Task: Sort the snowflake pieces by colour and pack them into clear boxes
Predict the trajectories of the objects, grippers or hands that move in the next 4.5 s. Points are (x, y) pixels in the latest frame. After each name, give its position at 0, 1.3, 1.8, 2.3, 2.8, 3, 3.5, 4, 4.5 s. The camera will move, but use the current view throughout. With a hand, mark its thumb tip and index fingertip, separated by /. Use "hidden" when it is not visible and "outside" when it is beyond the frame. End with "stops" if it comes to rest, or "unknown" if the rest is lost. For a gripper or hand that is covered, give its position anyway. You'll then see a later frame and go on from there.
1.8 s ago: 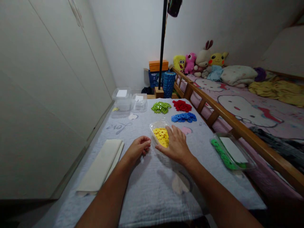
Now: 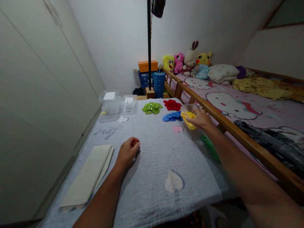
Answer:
clear box of yellow snowflake pieces: (192, 119) hidden (200, 121) stops
pile of blue snowflake pieces: (173, 117) (173, 117) (173, 117) (173, 117) (171, 117) (170, 117) (165, 123) (162, 132) (161, 134)
left hand: (141, 143)/(140, 144) (140, 144)/(140, 144) (141, 144)/(140, 144) (140, 144)/(140, 145) (141, 144)/(141, 145) (141, 145)/(141, 145) (142, 145)/(141, 145) (142, 145)/(142, 145) (145, 148)/(144, 145)

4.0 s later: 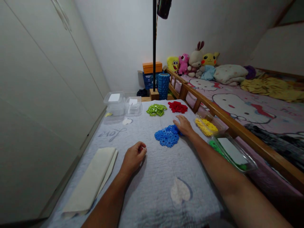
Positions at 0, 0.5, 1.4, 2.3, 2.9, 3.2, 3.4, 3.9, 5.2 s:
pile of blue snowflake pieces: (168, 136) (166, 138) (158, 146) stops
left hand: (147, 149)/(146, 149) (150, 152)/(148, 149) (154, 160)/(152, 142) (145, 146)/(145, 143) (144, 148)/(146, 145) (144, 148)/(146, 145) (144, 148)/(146, 145) (150, 146)/(150, 142) unknown
right hand: (173, 122)/(175, 117) (166, 129)/(167, 126) (158, 137)/(156, 132) (159, 137)/(156, 135) (162, 133)/(159, 131) (163, 131)/(161, 132) stops

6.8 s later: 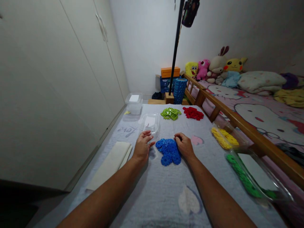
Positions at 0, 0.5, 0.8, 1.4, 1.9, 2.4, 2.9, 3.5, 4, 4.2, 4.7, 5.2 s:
clear plastic box: (150, 126) (149, 128) (149, 127) (146, 128) (149, 132) (150, 132) (149, 134) (150, 135) (150, 135) (151, 135) (149, 135) (153, 136)
clear lid with white label: (150, 122) (149, 124) (149, 123) (146, 124) (149, 128) (145, 127) (125, 124) (132, 128) (133, 130) stops
left hand: (152, 137)/(150, 132) (151, 141)/(151, 132) (154, 138)/(154, 133) (152, 135)/(152, 133) (155, 142)/(155, 140) (149, 136)/(150, 134) (122, 129)/(121, 130) (124, 132)/(120, 129) (137, 138)/(136, 131) (152, 150)/(152, 142) (150, 147)/(151, 148) (154, 150)/(155, 150)
right hand: (177, 138)/(174, 137) (176, 138)/(173, 137) (176, 137)/(174, 137) (176, 137)/(173, 137) (176, 137)/(172, 137) (162, 144)/(159, 139) (160, 146)/(155, 141) (159, 147)/(157, 143) (162, 145)/(160, 136) (163, 146)/(162, 138) (157, 154)/(158, 146) (168, 153)/(167, 146)

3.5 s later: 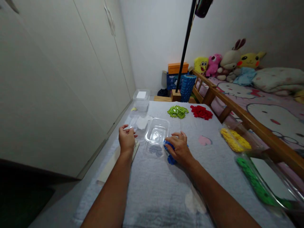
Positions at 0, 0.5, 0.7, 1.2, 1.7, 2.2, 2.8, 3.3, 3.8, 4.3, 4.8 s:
pile of blue snowflake pieces: (171, 151) (171, 151) (173, 151) (174, 152) (182, 153) (182, 155) (185, 158) stops
blue snowflake piece: hidden hidden hidden hidden hidden hidden hidden (176, 138) (167, 141) (159, 143) (159, 143)
left hand: (132, 129)/(128, 126) (144, 135)/(143, 128) (159, 147)/(159, 140) (157, 145)/(158, 145) (161, 148)/(162, 147) (145, 139)/(148, 133) (145, 142)/(148, 140) (151, 137)/(150, 132) (149, 140)/(150, 133) (150, 137)/(150, 134) (151, 138)/(152, 135)
right hand: (166, 145)/(164, 141) (170, 144)/(167, 135) (170, 145)/(169, 137) (163, 152)/(164, 144) (175, 152)/(174, 145) (176, 148)/(174, 143) (173, 147)/(172, 146) (179, 138)/(177, 139) (171, 141)/(169, 141) (187, 135)/(185, 135) (185, 143)/(185, 143)

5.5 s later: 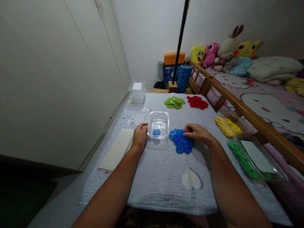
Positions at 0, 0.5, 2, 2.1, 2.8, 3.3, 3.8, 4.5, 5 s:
blue snowflake piece: (182, 132) (169, 128) hidden hidden hidden hidden hidden hidden hidden
blue snowflake piece: hidden hidden (180, 130) (175, 126) hidden hidden hidden hidden hidden
blue snowflake piece: hidden hidden hidden hidden hidden hidden (181, 132) (162, 132) hidden
right hand: (183, 135)/(186, 134) (172, 128)/(172, 127) (181, 130)/(183, 130) (177, 126)/(178, 125) (173, 128)/(171, 126) (183, 136)/(183, 132) (183, 133)/(183, 131) (170, 129)/(169, 129) (171, 134)/(171, 130)

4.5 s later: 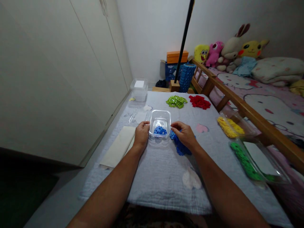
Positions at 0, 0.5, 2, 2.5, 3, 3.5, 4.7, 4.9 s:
blue snowflake piece: hidden hidden hidden hidden (175, 127) (162, 129) hidden hidden
right hand: (172, 128)/(171, 128) (172, 133)/(173, 129) (175, 127)/(172, 125) (171, 134)/(172, 130) (176, 126)/(176, 128) (165, 129)/(164, 129) (178, 129)/(176, 129) (181, 124)/(179, 126)

